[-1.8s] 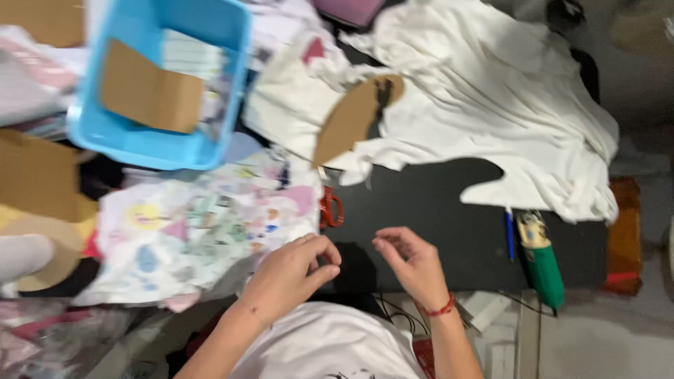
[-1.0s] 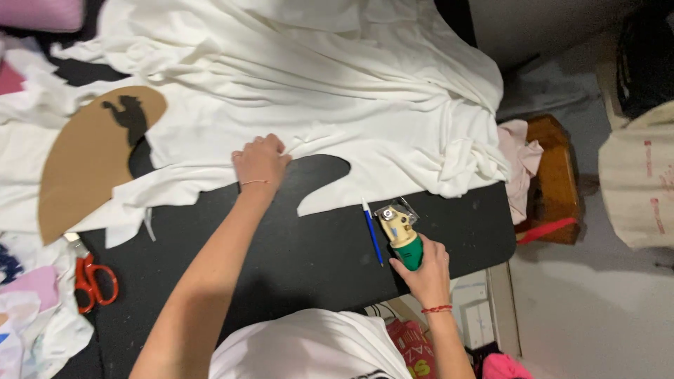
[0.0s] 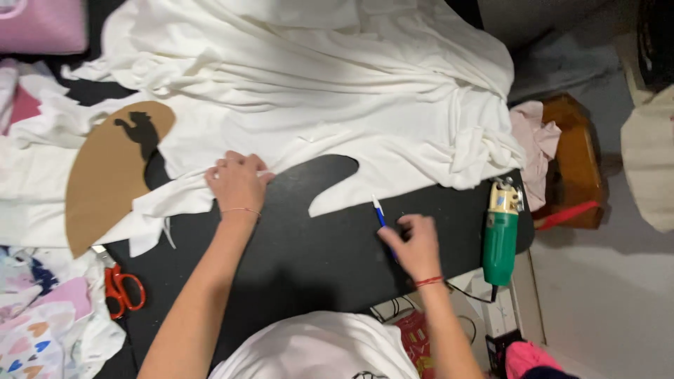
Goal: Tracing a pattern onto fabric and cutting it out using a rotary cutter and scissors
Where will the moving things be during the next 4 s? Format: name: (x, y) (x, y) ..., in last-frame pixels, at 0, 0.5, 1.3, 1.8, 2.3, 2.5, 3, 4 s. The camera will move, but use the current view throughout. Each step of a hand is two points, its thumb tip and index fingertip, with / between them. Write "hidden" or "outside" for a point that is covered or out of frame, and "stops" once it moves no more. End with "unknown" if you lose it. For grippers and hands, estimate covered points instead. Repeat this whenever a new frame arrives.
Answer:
blue pen with white end: (381, 219) (368, 234) (377, 254) stops
orange-handled scissors: (116, 281) (116, 281) (116, 281) (116, 281) (116, 281) (116, 274) (174, 277) (363, 227)
left hand: (268, 179)/(258, 171) (305, 261)/(309, 240) (309, 263)/(299, 258) (274, 220)/(279, 220) (302, 244)/(298, 239) (295, 247)/(291, 245) (287, 239)/(294, 229) (286, 262)/(287, 260)
right hand: (380, 231)/(400, 223) (359, 255)/(354, 218) (466, 231)/(476, 221) (356, 262)/(353, 259) (93, 308)/(85, 301) (127, 303)/(117, 284) (194, 301)/(186, 286) (365, 230)/(348, 243)

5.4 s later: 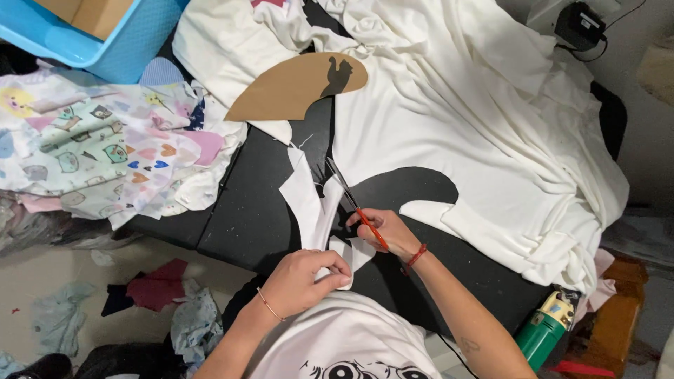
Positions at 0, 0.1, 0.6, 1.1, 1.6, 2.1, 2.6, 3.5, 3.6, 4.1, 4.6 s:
orange-handled scissors: (358, 211) (359, 211) (320, 227) (213, 229) (289, 245) (336, 258) (361, 252) stops
large white fabric: (474, 132) (474, 132) (474, 132) (474, 132) (474, 132) (474, 132) (474, 132) (467, 176) (461, 175) (510, 122) (516, 155)
small white fabric scrap: (314, 216) (311, 217) (181, 325) outside hidden hidden hidden hidden hidden hidden hidden
left hand: (348, 279)/(346, 279) (346, 279)/(344, 280) (98, 341)/(107, 330) outside outside (330, 156)/(319, 134) (366, 102)/(361, 115) (316, 217)/(309, 206) (306, 229)/(301, 225) (380, 26)/(368, 10) (324, 207)/(326, 176)
right hand: (353, 226)/(349, 227) (348, 228)/(349, 225) (315, 250)/(323, 238) (222, 243)/(235, 239) (304, 272)/(311, 251) (352, 287)/(353, 264) (496, 232)/(501, 228) (553, 310)/(563, 303) (531, 309)/(533, 300) (635, 235)/(653, 218) outside

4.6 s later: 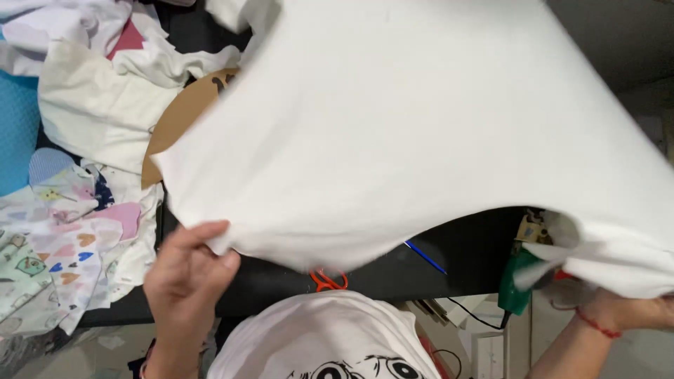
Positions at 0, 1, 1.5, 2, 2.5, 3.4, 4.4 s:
large white fabric: (411, 126) (389, 160) (390, 120) (384, 113) (383, 103) (383, 103) (374, 105)
left hand: (232, 258)/(222, 227) (221, 296)/(227, 283) (216, 214)/(211, 214) (217, 179)/(215, 180) (214, 188)/(206, 193) (268, 188)/(265, 190) (278, 201)/(252, 167)
right hand: (638, 218)/(643, 221) (497, 295)/(476, 281) (499, 162)/(497, 149) (470, 147)/(470, 140) (455, 145)/(459, 134) (334, 195)/(336, 174) (399, 203)/(398, 192)

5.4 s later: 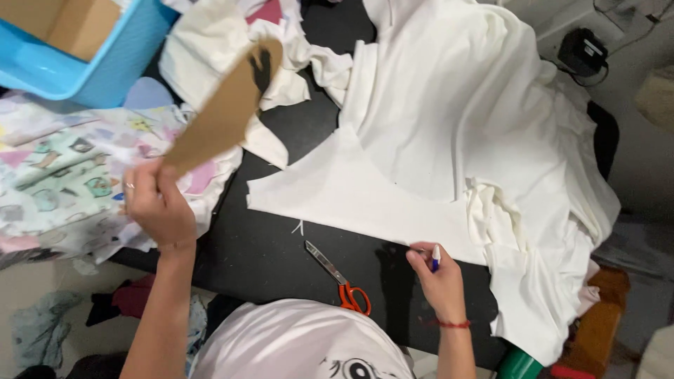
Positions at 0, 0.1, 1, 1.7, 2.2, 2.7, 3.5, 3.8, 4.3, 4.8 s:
blue pen with white end: (435, 260) (432, 245) (435, 209) (436, 210) (424, 223) (444, 235) (442, 233) (443, 234) (439, 234) (435, 234)
curved brown cardboard template: (226, 108) (288, 146) (358, 194) (362, 201) (329, 157) (384, 196) (381, 198) (374, 199) (371, 196) (380, 196)
left hand: (159, 171)/(165, 166) (227, 186)/(222, 195) (306, 206)/(310, 193) (318, 204)/(321, 196) (351, 194)/(341, 172) (333, 181)/(330, 161) (326, 181)/(332, 168) (321, 175)/(312, 157) (309, 168)/(304, 159) (356, 198)/(366, 180)
right hand: (411, 254)/(411, 250) (412, 237)/(412, 224) (413, 204)/(425, 204) (411, 209)/(424, 204) (399, 222)/(404, 201) (417, 236)/(425, 229) (414, 236)/(424, 235) (415, 236)/(424, 234) (413, 233)/(423, 230) (412, 233)/(422, 228)

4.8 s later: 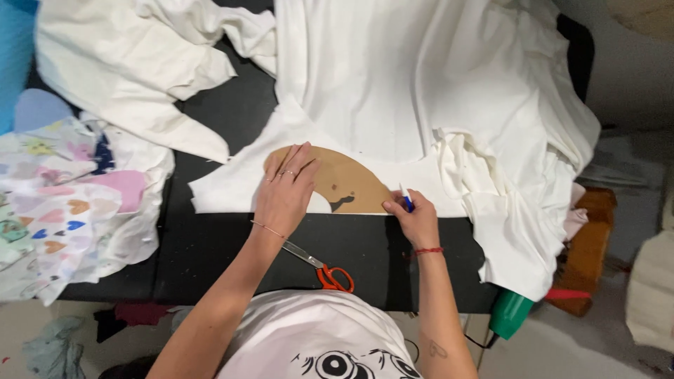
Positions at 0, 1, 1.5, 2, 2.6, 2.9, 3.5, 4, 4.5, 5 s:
blue pen with white end: (406, 201) (373, 170) (304, 147) (380, 172) (426, 254) (321, 194) (362, 206) (415, 263) (439, 252) (439, 252)
curved brown cardboard template: (335, 177) (323, 177) (325, 179) (325, 179) (325, 179) (325, 179) (325, 179) (332, 182) (247, 102) (243, 94)
left hand: (313, 182)/(318, 161) (347, 203)/(330, 165) (346, 204)/(328, 169) (348, 203)/(335, 168) (343, 207)/(331, 166) (275, 155)/(289, 163) (264, 160)/(289, 167) (289, 177)/(285, 146) (188, 145)/(170, 112) (375, 244)/(390, 221)
right hand: (384, 203)/(394, 196) (385, 154)/(351, 163) (285, 154)/(283, 151) (365, 168)/(367, 163) (415, 237)/(416, 238) (302, 194)/(302, 185) (339, 204)/(338, 198) (411, 242)/(404, 260) (501, 305)/(538, 317) (500, 316)/(532, 311)

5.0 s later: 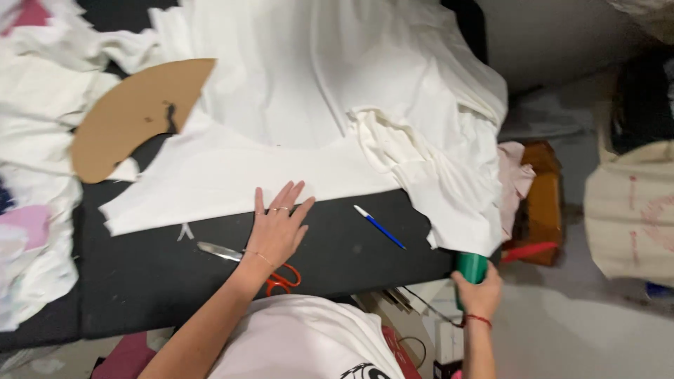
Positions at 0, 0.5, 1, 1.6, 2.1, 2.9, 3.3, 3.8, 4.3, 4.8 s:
green electric rotary cutter: (472, 268) (445, 317) (386, 254) (363, 212) (350, 193) (303, 147) (275, 130) (235, 117) (199, 113) (178, 113)
left hand: (306, 225)/(313, 198) (313, 222)/(317, 199) (291, 234)/(284, 194) (316, 219)/(315, 188) (315, 218)/(314, 187) (313, 217)/(312, 187) (280, 206)/(282, 187) (121, 208)/(116, 192) (113, 206)/(109, 190) (105, 208)/(102, 193)
right hand: (456, 274)/(485, 262) (434, 340)/(441, 331) (377, 275)/(385, 256) (356, 237)/(372, 217) (345, 218)/(359, 193) (312, 178)/(320, 150) (296, 160)/(298, 132) (266, 147)/(263, 119) (243, 139)/(230, 111) (230, 129)/(209, 107)

